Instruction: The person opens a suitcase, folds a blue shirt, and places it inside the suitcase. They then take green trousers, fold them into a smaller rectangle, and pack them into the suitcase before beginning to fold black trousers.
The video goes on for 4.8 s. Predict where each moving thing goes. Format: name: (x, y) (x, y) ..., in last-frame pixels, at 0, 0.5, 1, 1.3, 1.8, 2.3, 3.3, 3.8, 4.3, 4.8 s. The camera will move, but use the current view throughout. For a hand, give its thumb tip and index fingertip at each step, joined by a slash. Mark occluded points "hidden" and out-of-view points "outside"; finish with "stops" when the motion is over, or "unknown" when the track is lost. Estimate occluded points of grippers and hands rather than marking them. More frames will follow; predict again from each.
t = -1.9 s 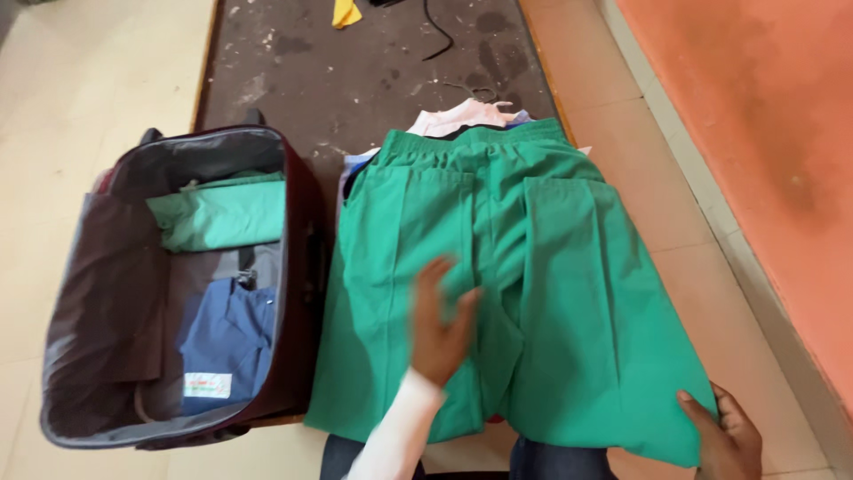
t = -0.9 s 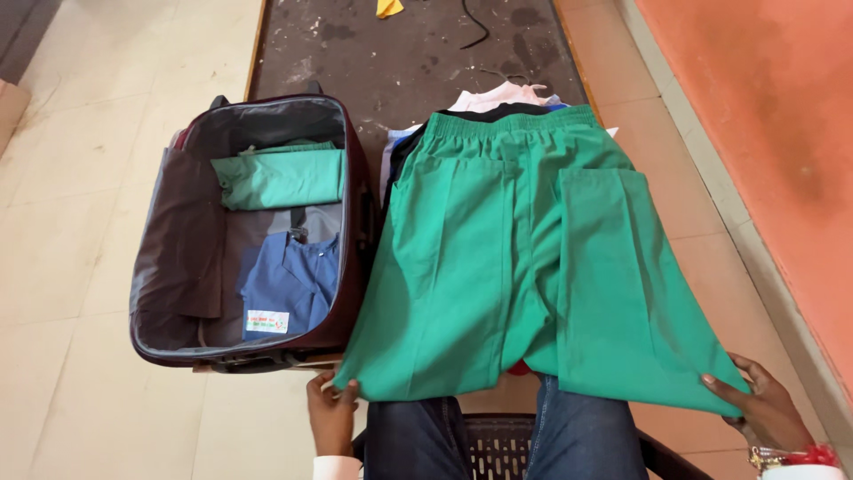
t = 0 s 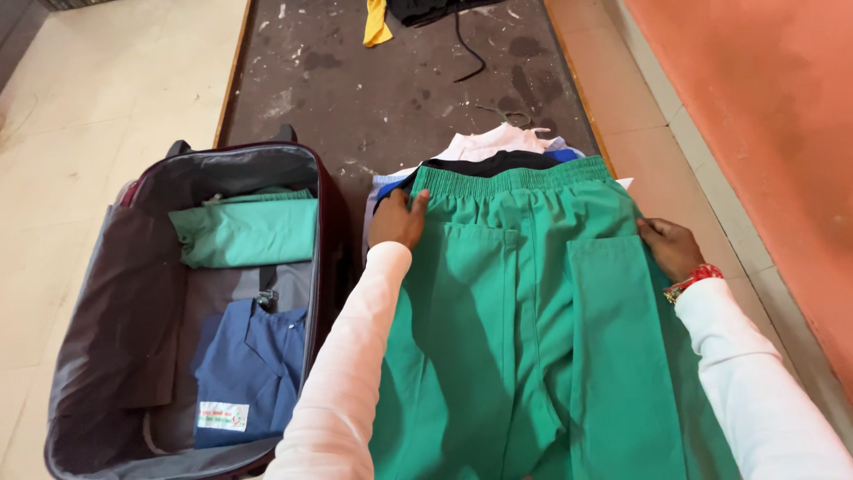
green trousers: (530, 327) (532, 315) (523, 328) (522, 329) (523, 330) (526, 352) (521, 343) (521, 367) (496, 338) (509, 354)
left hand: (422, 192)/(404, 198) (413, 168)/(395, 178) (406, 353)/(359, 303) (381, 462)/(338, 418) (358, 442)/(330, 419) (336, 441)/(332, 428) (338, 452)/(342, 435) (312, 468)/(327, 442) outside/(482, 443) outside/(506, 468)
right hand: (640, 223)/(636, 223) (645, 200)/(661, 198) (671, 361)/(707, 325) (695, 424)/(697, 413) (748, 446)/(735, 437) (756, 468)/(767, 445) (766, 463)/(750, 446) outside/(800, 458) outside/(511, 444) outside

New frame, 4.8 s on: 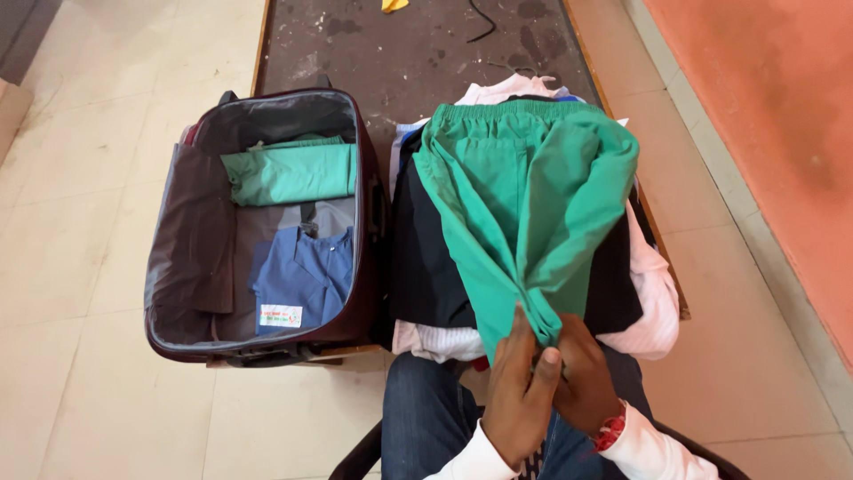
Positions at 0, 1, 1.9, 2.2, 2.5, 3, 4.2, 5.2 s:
green trousers: (526, 216) (545, 230) (557, 235) (568, 232) (581, 236) (577, 270) (418, 31) (502, 260)
left hand: (554, 349)/(524, 303) (509, 135)/(510, 129) (573, 167)/(562, 136) (464, 337)/(484, 335) (509, 324)/(556, 313) (477, 363)/(479, 347) outside (457, 378)/(417, 330)
right hand: (538, 349)/(534, 323) (528, 370)/(522, 341) (564, 368)/(554, 335) (615, 329)/(611, 295) (667, 273)/(665, 231) (694, 328)/(698, 302) (826, 2)/outside (593, 366)/(605, 337)

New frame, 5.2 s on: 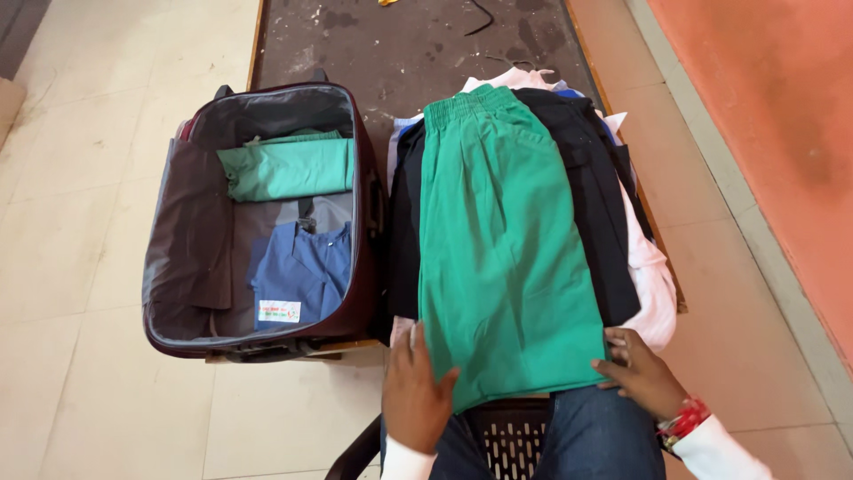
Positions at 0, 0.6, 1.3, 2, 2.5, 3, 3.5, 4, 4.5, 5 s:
green trousers: (504, 253) (516, 229) (508, 242) (507, 248) (512, 266) (503, 221) (495, 216) stops
left hand: (458, 368)/(419, 321) (499, 155)/(478, 125) (447, 321)/(414, 302) (456, 366)/(455, 349) (441, 404)/(407, 361) (408, 286)/(418, 284) (437, 280)/(401, 260) (419, 284)/(409, 288) (485, 312)/(468, 274) (468, 310)/(449, 271)
right hand: (592, 359)/(604, 331) (502, 150)/(503, 114) (592, 329)/(617, 288) (610, 349)/(605, 342) (624, 376)/(626, 346) (599, 256)/(592, 247) (550, 279)/(560, 242) (569, 250)/(582, 239) (543, 271)/(538, 253) (559, 257)/(570, 221)

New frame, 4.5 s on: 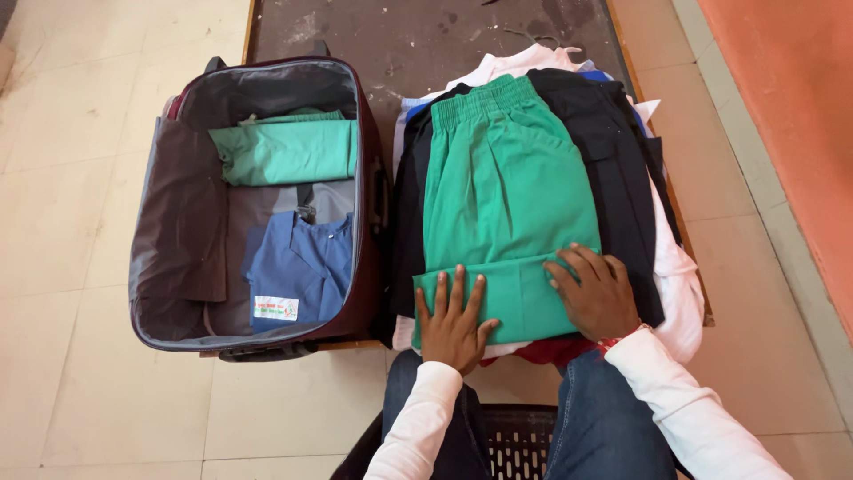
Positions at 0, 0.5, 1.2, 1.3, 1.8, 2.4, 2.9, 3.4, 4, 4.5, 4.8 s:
green trousers: (510, 216) (506, 214) (511, 226) (512, 225) (510, 225) (521, 245) (512, 226) (510, 227) (505, 226) (514, 227) (514, 229)
left hand: (494, 318)/(477, 277) (477, 315)/(457, 272) (432, 348)/(443, 312) (429, 345)/(443, 313) (425, 338)/(439, 310) (426, 363)/(421, 348) (412, 260)/(417, 271) (418, 255)/(411, 265) (437, 291)/(414, 261) (456, 324)/(457, 293) (453, 320)/(451, 301)
right hand: (559, 277)/(555, 258) (577, 261)/(591, 223) (595, 339)/(568, 299) (598, 339)/(578, 304) (606, 326)/(582, 299) (635, 314)/(638, 290) (618, 213)/(625, 197) (602, 208)/(605, 197) (550, 258)/(568, 208) (601, 288)/(584, 258) (615, 280)/(598, 265)

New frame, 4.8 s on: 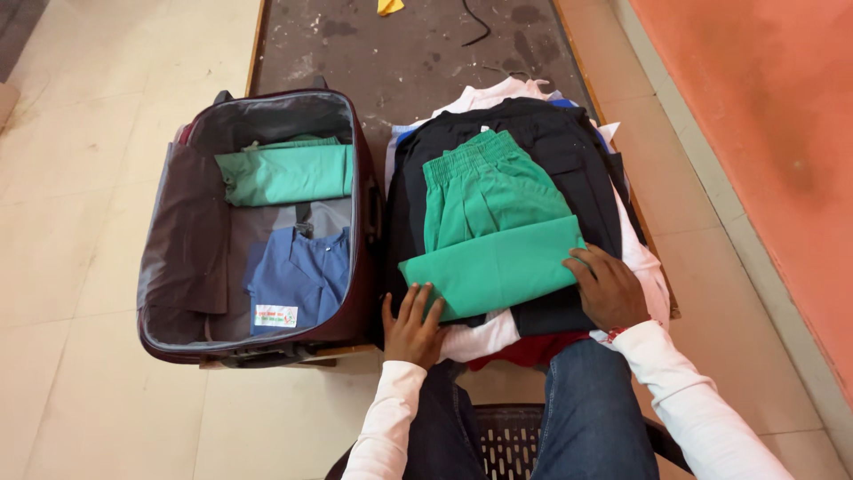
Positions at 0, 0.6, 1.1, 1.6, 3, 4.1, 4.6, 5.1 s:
green trousers: (493, 233) (521, 295) (505, 266) (508, 271) (518, 259) (510, 276) (500, 285) (506, 285)
left hand: (441, 320)/(438, 301) (433, 351)/(434, 348) (413, 256)/(410, 262) (465, 319)/(414, 290) (450, 273)/(453, 252) (468, 275)/(440, 240) (445, 301)/(404, 274) (439, 293)/(411, 273)
right hand: (585, 275)/(569, 262) (604, 324)/(616, 299) (564, 219)/(583, 206) (566, 249)/(601, 228) (580, 250)/(588, 222) (554, 260)/(565, 223) (576, 262)/(595, 244) (571, 266)/(592, 246)

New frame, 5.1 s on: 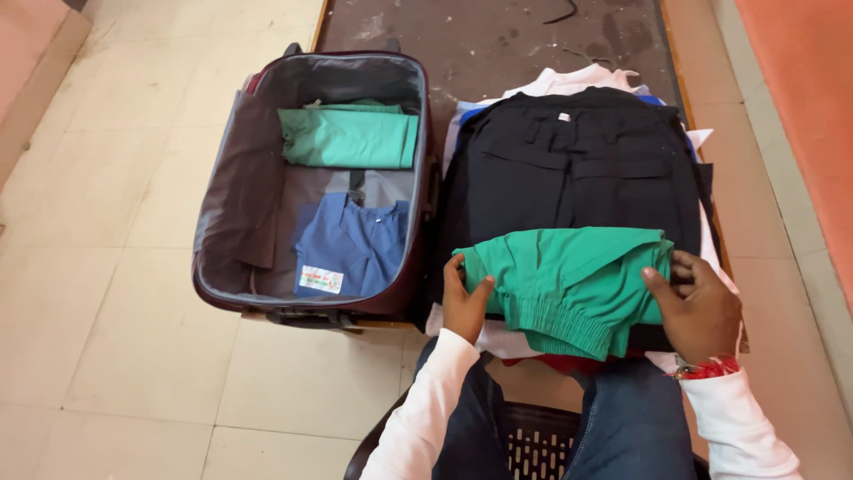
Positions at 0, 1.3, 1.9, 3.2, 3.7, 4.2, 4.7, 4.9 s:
green trousers: (566, 283) (312, 161) (325, 167) (342, 179) stops
left hand: (490, 280)/(462, 255) (254, 153)/(215, 146) (318, 147)/(290, 136) (331, 175)/(300, 151) (347, 178)/(309, 142) (496, 306)/(505, 253) (489, 305)/(514, 272) (497, 325)/(518, 284)
right hand: (645, 273)/(670, 255) (399, 178)/(420, 147) (333, 179)/(336, 142) (379, 181)/(354, 166) (364, 193)/(346, 161) (539, 306)/(536, 252) (628, 333)/(614, 285) (654, 340)/(625, 296)

